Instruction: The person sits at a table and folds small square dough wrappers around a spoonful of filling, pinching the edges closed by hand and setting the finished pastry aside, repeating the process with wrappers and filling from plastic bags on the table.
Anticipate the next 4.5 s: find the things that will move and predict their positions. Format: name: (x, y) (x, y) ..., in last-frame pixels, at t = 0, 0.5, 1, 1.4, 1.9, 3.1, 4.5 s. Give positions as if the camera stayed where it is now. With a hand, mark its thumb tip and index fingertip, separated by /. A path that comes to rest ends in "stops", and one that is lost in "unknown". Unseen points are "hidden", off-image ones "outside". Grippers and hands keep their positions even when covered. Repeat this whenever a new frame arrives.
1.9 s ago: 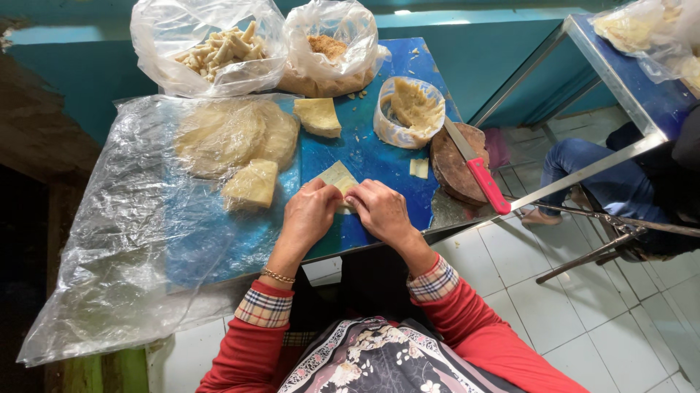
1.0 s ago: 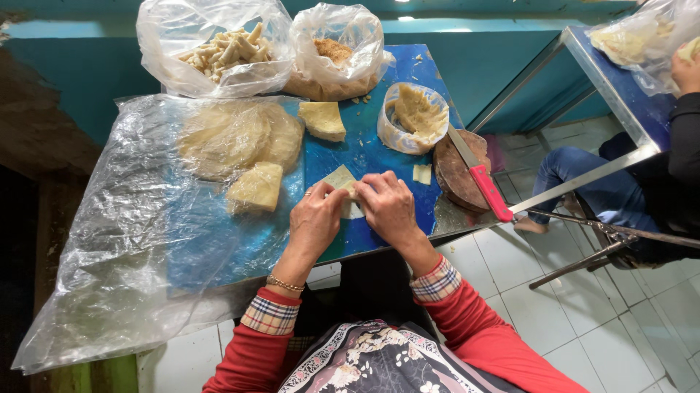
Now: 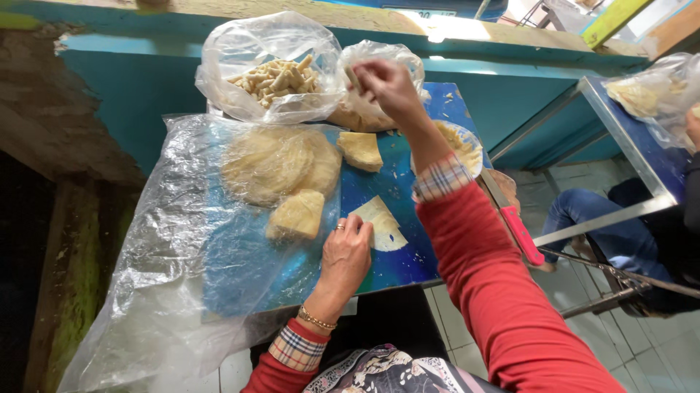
right hand: (359, 72)/(352, 69) (388, 86)/(386, 85) (386, 88)/(392, 91) (372, 89)/(369, 88) (371, 89)/(371, 93) (412, 229)/(410, 223) (397, 143)/(396, 140)

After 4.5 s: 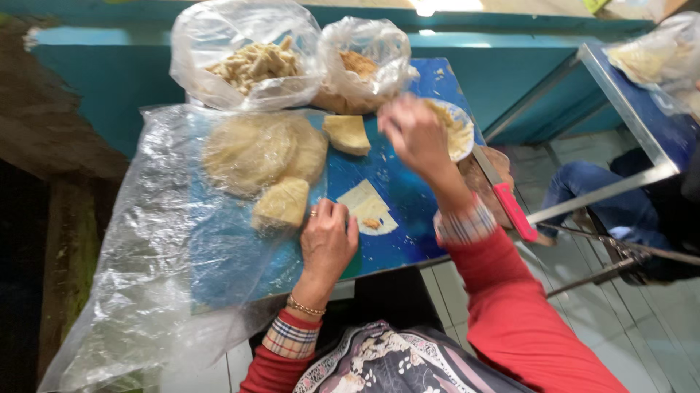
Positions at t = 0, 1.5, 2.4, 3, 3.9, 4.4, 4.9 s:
left hand: (354, 220)/(345, 217) (356, 216)/(354, 209) (359, 217)/(358, 211) (362, 218)/(362, 213) (362, 222)/(361, 223) (365, 221)/(365, 223) (363, 229)/(356, 228)
right hand: (385, 125)/(385, 122) (383, 219)/(386, 209) (386, 223)/(392, 219) (377, 224)/(377, 214) (369, 228)/(372, 219) (373, 222)/(375, 220) (373, 236)/(372, 230)

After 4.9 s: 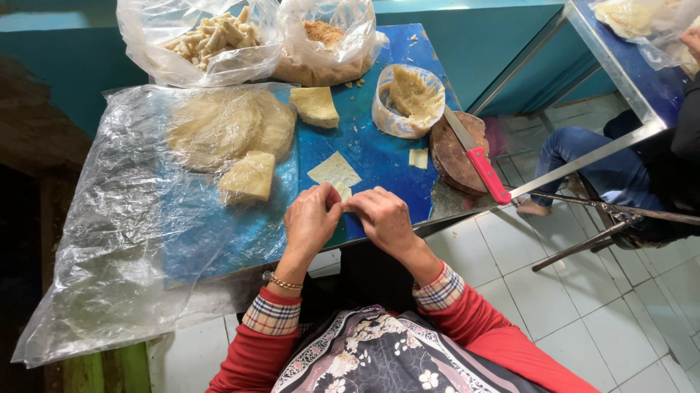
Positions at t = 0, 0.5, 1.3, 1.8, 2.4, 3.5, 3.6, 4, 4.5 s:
left hand: (340, 203)/(334, 202) (341, 211)/(337, 211) (339, 203)/(336, 205) (337, 200)/(335, 191) (336, 195)/(331, 193) (349, 203)/(339, 192) (350, 203)/(339, 191) (347, 203)/(338, 191) (341, 199)/(329, 180)
right hand: (349, 209)/(348, 203) (346, 207)/(349, 201) (352, 212)/(353, 201) (349, 208)/(348, 195) (349, 201)/(346, 190) outside outside (345, 48)/(346, 45) (338, 52)/(340, 49)

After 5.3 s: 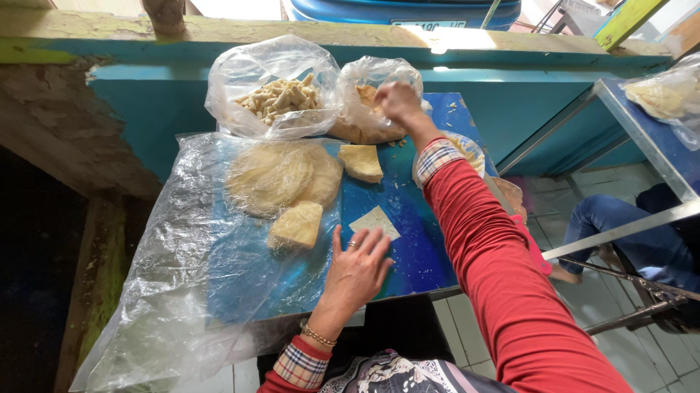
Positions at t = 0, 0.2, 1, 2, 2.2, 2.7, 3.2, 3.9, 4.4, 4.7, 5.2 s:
thin pale dough wrapper: (375, 225) (375, 225) (375, 225) (375, 225) (375, 225) (377, 224) (380, 222) (379, 219) (382, 233) (384, 241) (386, 241)
small white plastic spoon: hidden (374, 102) (385, 218) hidden hidden hidden hidden hidden hidden hidden hidden
left hand: (389, 261)/(386, 238) (370, 244)/(367, 227) (359, 238)/(362, 222) (350, 233)/(354, 215) (357, 229)/(350, 224) (356, 217)/(352, 216) (359, 221)/(358, 214) (365, 233)/(366, 225) (372, 240)/(370, 243) (375, 248)/(371, 247) (378, 252)/(377, 248)
right hand: (378, 93)/(371, 95) (378, 88)/(370, 91) (405, 214)/(400, 210) (379, 97)/(374, 89) (391, 160)/(392, 162) (386, 222)/(392, 220) (385, 224)/(390, 222) (375, 240)/(374, 223) (380, 240)/(384, 238) (380, 250)/(384, 244) (382, 243)/(384, 241)

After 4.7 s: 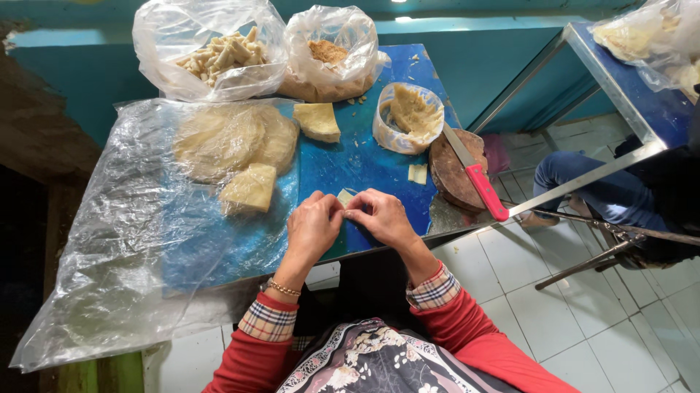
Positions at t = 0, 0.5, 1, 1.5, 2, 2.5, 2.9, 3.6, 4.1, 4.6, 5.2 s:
thin pale dough wrapper: (345, 203) (345, 202) (346, 199) (343, 200) (340, 185) (344, 180) (338, 153) hidden hidden hidden hidden
thin stack of yellow wrappers: hidden hidden hidden hidden hidden hidden hidden (317, 119) (340, 90) (333, 182) (335, 182)
left hand: (342, 211)/(338, 211) (344, 215)/(342, 211) (340, 203)/(338, 204) (341, 210)/(341, 200) (319, 193)/(324, 186) (326, 197)/(332, 191) (325, 197)/(331, 190) (328, 200)/(334, 192) (317, 191)/(324, 185) (310, 186)/(313, 180) (323, 205)/(327, 196)
right hand: (347, 214)/(351, 208) (348, 206)/(350, 204) (347, 207)/(351, 204) (350, 204)/(350, 197) (343, 201)/(348, 187) (355, 187)/(352, 178) (345, 157)/(341, 140) (323, 125)/(330, 115) (343, 82)/(343, 81) (348, 189)/(347, 187) (366, 235)/(357, 223)

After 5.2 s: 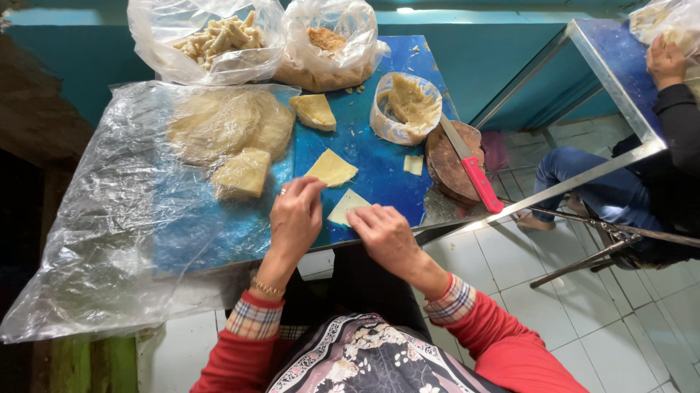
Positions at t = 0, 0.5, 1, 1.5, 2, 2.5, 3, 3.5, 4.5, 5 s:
left hand: (318, 194)/(322, 185) (338, 228)/(341, 219) (340, 228)/(341, 219) (340, 228)/(341, 219) (339, 228)/(341, 218) (339, 229)/(342, 220) (339, 228)/(341, 219) (341, 233)/(343, 222) (350, 239)/(348, 230) (350, 239)/(348, 228)
right hand: (360, 226)/(352, 213) (412, 136)/(409, 127) (398, 140)/(393, 123) (392, 137)/(393, 128) (378, 207)/(356, 191) (364, 221)/(363, 183) (400, 152)/(396, 126) (388, 123)/(392, 98) (341, 62)/(339, 58) (331, 50)/(349, 44)

